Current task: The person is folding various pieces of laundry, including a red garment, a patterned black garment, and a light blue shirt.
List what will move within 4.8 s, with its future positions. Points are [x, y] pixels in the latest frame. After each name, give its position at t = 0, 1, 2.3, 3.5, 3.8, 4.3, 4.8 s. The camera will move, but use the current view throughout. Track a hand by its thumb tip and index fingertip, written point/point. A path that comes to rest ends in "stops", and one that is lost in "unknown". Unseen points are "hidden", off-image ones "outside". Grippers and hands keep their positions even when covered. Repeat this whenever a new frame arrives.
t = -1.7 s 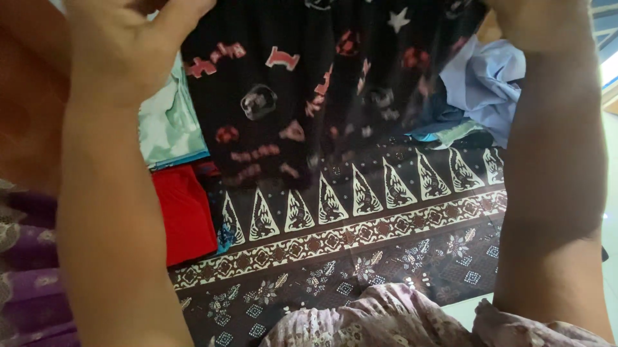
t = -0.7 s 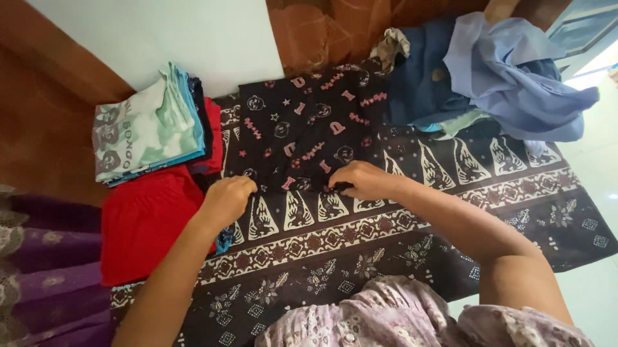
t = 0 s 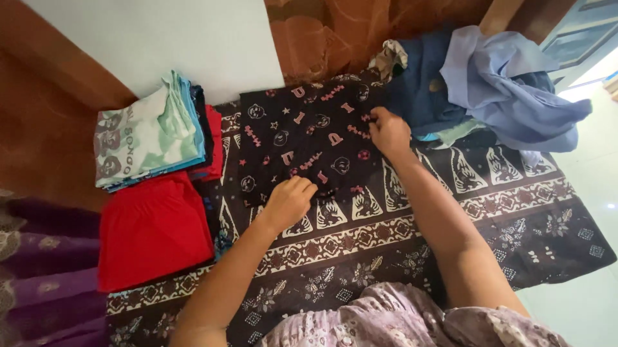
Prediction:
black patterned shorts: [311, 143] [307, 148] [312, 135] [265, 110] [264, 110] [273, 91] [279, 95]
left hand: [308, 201]/[314, 191] [302, 215]/[302, 204] [279, 173]/[273, 164] [198, 81]/[173, 48] [184, 65]/[169, 33] [202, 75]/[193, 30] [203, 70]/[197, 48]
right hand: [370, 124]/[373, 114] [369, 126]/[383, 99] [358, 122]/[373, 130] [342, 91]/[359, 27] [342, 80]/[341, 47] [344, 70]/[347, 39] [354, 69]/[357, 55]

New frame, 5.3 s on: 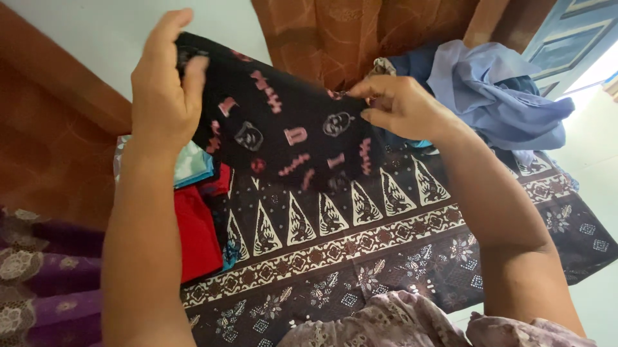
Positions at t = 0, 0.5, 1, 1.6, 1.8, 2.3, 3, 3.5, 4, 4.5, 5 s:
black patterned shorts: [282, 123] [316, 110] [322, 179] [318, 184] [319, 186] [319, 188] [320, 188] [315, 183] [312, 135] [308, 92] [326, 131]
left hand: [194, 58]/[178, 21] [285, 152]/[295, 139] [316, 248]/[326, 234] [298, 140]/[283, 133] [301, 141]/[290, 134] [299, 136]/[295, 127] [297, 136]/[299, 126] [284, 120]/[281, 119] [257, 86]/[255, 81] [233, 64]/[233, 54] [240, 60]/[233, 47]
right hand: [364, 116]/[355, 99] [374, 109]/[367, 100] [375, 170]/[366, 166] [350, 140]/[359, 130] [349, 142]/[358, 129] [355, 139]/[360, 121] [355, 138]/[358, 123] [351, 137]/[354, 124] [357, 81]/[363, 59] [359, 47]/[363, 22] [363, 41]/[366, 18]

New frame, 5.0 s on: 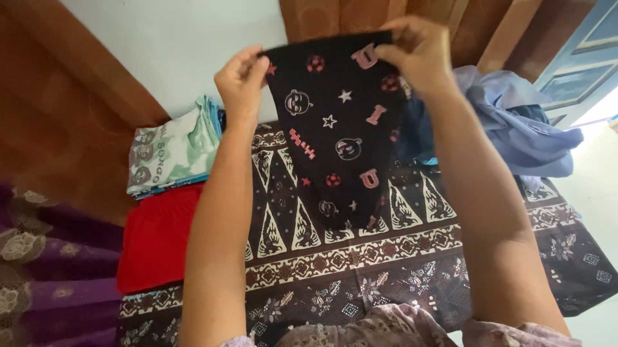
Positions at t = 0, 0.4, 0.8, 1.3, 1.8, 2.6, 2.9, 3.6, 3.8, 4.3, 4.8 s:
black patterned shorts: [338, 130] [325, 102] [331, 171] [336, 183] [333, 183] [330, 179] [329, 175] [325, 159] [323, 149] stops
left hand: [263, 57]/[258, 45] [268, 104]/[267, 97] [297, 210]/[298, 207] [299, 174]/[289, 173] [302, 167]/[293, 162] [295, 166]/[291, 160] [293, 164]/[290, 158] [275, 146]/[271, 138] [278, 126]/[273, 118] [293, 179]/[291, 172] [296, 179]/[293, 172]
right hand: [380, 48]/[384, 27] [382, 108]/[382, 96] [378, 212]/[371, 204] [361, 165]/[367, 157] [360, 157]/[364, 153] [362, 162]/[361, 143] [362, 159]/[362, 141] [371, 136]/[373, 114] [366, 119]/[369, 103] [361, 171]/[357, 160] [362, 172]/[359, 161]

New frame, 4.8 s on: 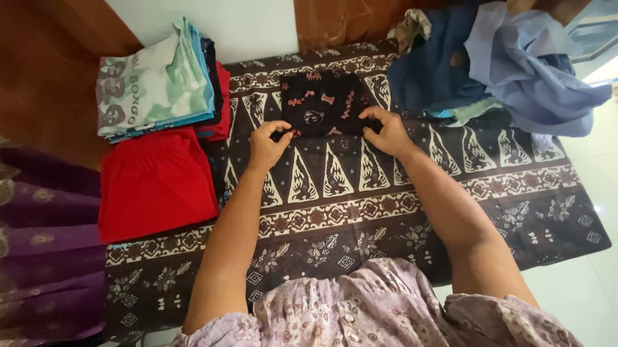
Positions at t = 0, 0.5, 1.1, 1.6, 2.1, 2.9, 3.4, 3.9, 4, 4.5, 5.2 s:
black patterned shorts: [323, 104] [325, 106] [324, 106] [324, 101] [323, 81] [324, 112] [322, 113] [331, 122] [327, 112] [322, 110] [322, 121]
left hand: [290, 134]/[287, 126] [290, 134]/[288, 125] [290, 136]/[287, 127] [280, 123]/[276, 109] [268, 76]/[262, 66] [294, 149]/[284, 141] [295, 147]/[286, 143] [277, 81]/[266, 68] [275, 75]/[264, 61] [291, 145]/[288, 138] [291, 155]/[288, 148]
right hand: [365, 129]/[363, 116] [365, 129]/[363, 116] [361, 131]/[361, 116] [367, 107]/[372, 92] [376, 61]/[387, 39] [367, 139]/[372, 126] [364, 136]/[368, 122] [383, 67]/[392, 47] [378, 63]/[386, 45] [367, 136]/[370, 127] [369, 143]/[371, 135]

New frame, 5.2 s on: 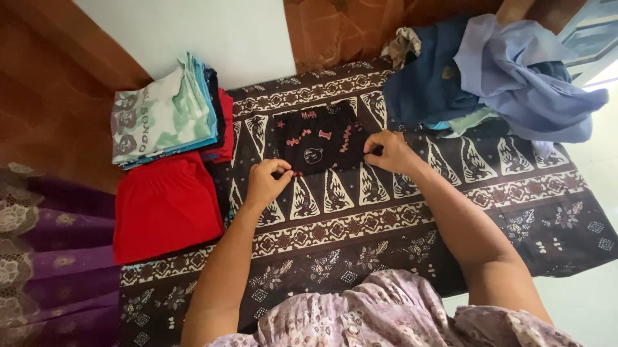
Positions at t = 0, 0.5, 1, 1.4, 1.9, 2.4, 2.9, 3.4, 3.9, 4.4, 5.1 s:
black patterned shorts: [320, 138] [318, 138] [319, 139] [318, 139] [320, 140] [319, 140] [331, 154] [322, 129] [322, 139] stops
left hand: [290, 172]/[287, 166] [298, 127]/[286, 121] [298, 128]/[290, 120] [299, 138]/[284, 125] [294, 169]/[285, 149] [294, 177]/[286, 147] [276, 119]/[262, 98] [292, 162]/[288, 150] [291, 175]/[288, 166] [290, 148]/[284, 135] [305, 125]/[295, 108]
right hand: [367, 157]/[368, 149] [338, 116]/[345, 106] [338, 116]/[341, 107] [339, 124]/[350, 118] [356, 155]/[371, 152] [362, 156]/[369, 147] [378, 94]/[384, 79] [367, 141]/[368, 135] [366, 158]/[370, 154] [354, 133]/[361, 125] [342, 119]/[345, 110]

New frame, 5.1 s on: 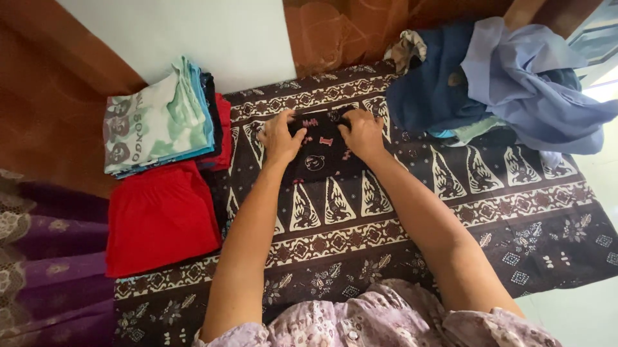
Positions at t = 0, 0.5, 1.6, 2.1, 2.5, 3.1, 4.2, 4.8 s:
black patterned shorts: [323, 145] [322, 144] [322, 147] [322, 146] [321, 142] [324, 142] [319, 128] [318, 127]
left hand: [304, 131]/[294, 113] [313, 145]/[301, 121] [298, 155]/[286, 150] [303, 179]/[285, 172] [293, 169]/[286, 166] [272, 103]/[264, 93] [288, 162]/[285, 149] [289, 161]/[289, 151]
right hand: [342, 125]/[345, 115] [320, 146]/[326, 115] [350, 146]/[361, 139] [357, 159]/[369, 150] [360, 158]/[373, 148] [373, 94]/[374, 70] [357, 153]/[364, 137] [360, 152]/[362, 138]

